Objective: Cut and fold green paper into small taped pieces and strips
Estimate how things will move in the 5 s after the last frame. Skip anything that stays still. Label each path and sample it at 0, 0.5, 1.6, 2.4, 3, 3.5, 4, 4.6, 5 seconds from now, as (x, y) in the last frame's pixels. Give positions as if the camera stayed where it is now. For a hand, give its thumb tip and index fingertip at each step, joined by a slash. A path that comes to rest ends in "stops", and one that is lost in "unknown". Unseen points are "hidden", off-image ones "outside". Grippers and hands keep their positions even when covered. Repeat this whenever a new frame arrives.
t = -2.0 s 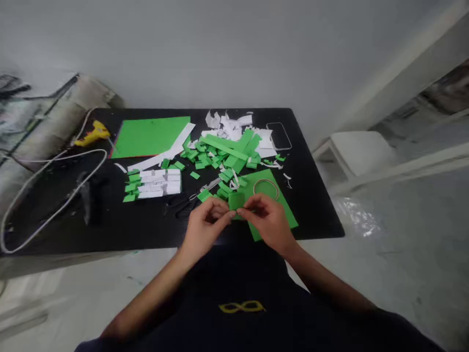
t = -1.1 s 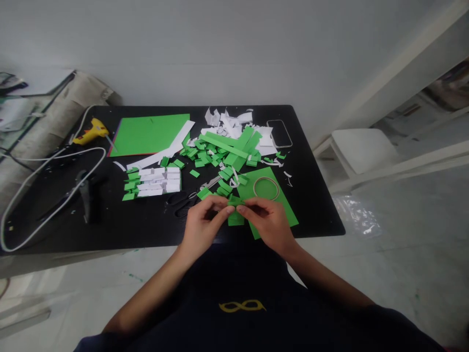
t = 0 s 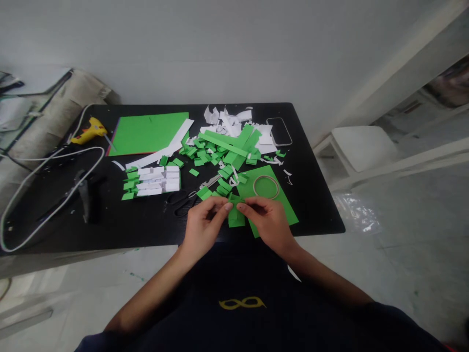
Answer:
folded green paper strip: (236, 213) (235, 213) (235, 201) (234, 201) (231, 204) (231, 212) (233, 210) (235, 198) (236, 200)
left hand: (230, 204)/(230, 208) (231, 205)/(230, 208) (230, 208)/(221, 201) (233, 210)/(225, 204) (231, 210)/(227, 206) (227, 211)/(230, 214) (228, 212)/(235, 215) (233, 207)/(228, 204) (233, 208)/(227, 206)
right hand: (234, 204)/(238, 208) (234, 204)/(240, 209) (233, 211)/(246, 203) (234, 210)/(244, 205) (235, 211)/(241, 208) (239, 212)/(235, 212) (238, 209)/(237, 209) (234, 210)/(239, 203) (234, 209)/(240, 205)

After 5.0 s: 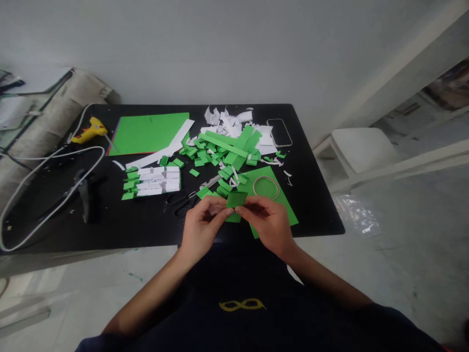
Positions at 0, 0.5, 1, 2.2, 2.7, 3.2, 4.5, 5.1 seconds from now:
folded green paper strip: (236, 200) (235, 200) (235, 200) (235, 204) (235, 208) (236, 211) (235, 200) (233, 203)

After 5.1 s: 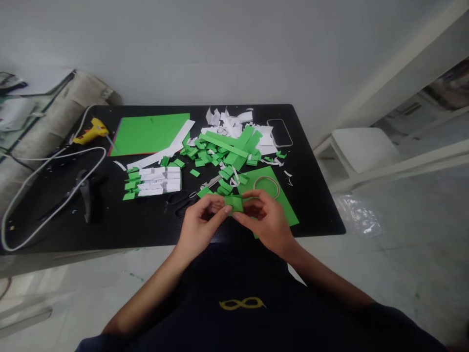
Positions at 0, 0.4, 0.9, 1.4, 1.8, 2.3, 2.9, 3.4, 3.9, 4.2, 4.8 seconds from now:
left hand: (230, 208)/(227, 205) (231, 211)/(229, 208) (229, 208)/(229, 213) (228, 208)/(228, 211) (227, 207)/(227, 210) (231, 212)/(236, 210) stops
right hand: (231, 215)/(241, 199) (235, 210)/(238, 202) (236, 211)/(234, 207) (234, 214)/(232, 208) (232, 218)/(233, 203) (233, 216)/(235, 210) (233, 214)/(229, 209) (233, 213)/(230, 208) (234, 213)/(233, 206) stops

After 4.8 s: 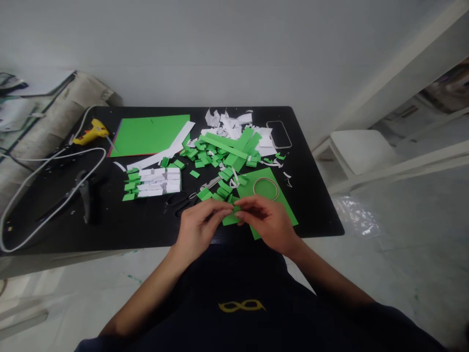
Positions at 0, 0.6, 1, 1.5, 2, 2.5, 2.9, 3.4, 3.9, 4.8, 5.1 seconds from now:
right hand: (234, 215)/(233, 206) (233, 210)/(234, 207) (234, 210)/(235, 209) (232, 213)/(235, 216) (233, 211)/(235, 214) (235, 207)/(236, 212) (235, 206)/(237, 209) (235, 211)/(236, 214) stops

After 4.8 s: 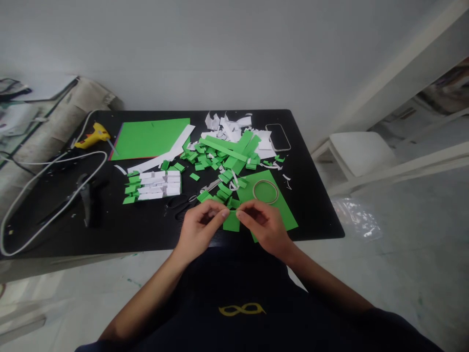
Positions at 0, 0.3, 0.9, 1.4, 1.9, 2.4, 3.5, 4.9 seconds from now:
folded green paper strip: (232, 219) (232, 219) (230, 217) (229, 216) (233, 208) (231, 207) (232, 206) (234, 209)
left hand: (228, 210)/(227, 215) (229, 209)/(227, 216) (226, 203)/(225, 208) (230, 205)/(226, 207) (231, 215)/(231, 200) (222, 213)/(222, 198) (216, 205)/(220, 202) (221, 208)/(217, 202)
right hand: (236, 213)/(238, 215) (237, 212)/(239, 215) (237, 219)/(232, 204) (230, 222)/(230, 206) (230, 219)/(234, 200) (236, 222)/(239, 200) (247, 207)/(240, 205) (240, 214)/(244, 204)

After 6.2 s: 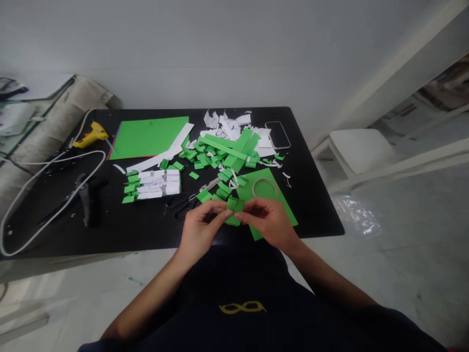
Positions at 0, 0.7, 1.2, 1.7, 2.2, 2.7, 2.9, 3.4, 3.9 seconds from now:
folded green paper strip: (234, 209) (234, 212) (234, 216) (234, 220) (233, 209) (233, 211) (233, 211) (233, 213) (229, 215)
left hand: (231, 211)/(230, 208) (230, 211)/(230, 208) (230, 211)/(230, 209) (226, 212)/(230, 214) (225, 211)/(228, 207) (229, 209)/(231, 210) (229, 209)/(231, 209) (230, 208)/(231, 210) (225, 202)/(225, 201)
right hand: (232, 215)/(242, 216) (233, 215)/(241, 215) (234, 215)/(240, 211) (241, 212)/(238, 214) (236, 213)/(238, 206) (235, 210)/(235, 211) (235, 211)/(234, 210) (236, 208)/(236, 211) (236, 214)/(236, 199)

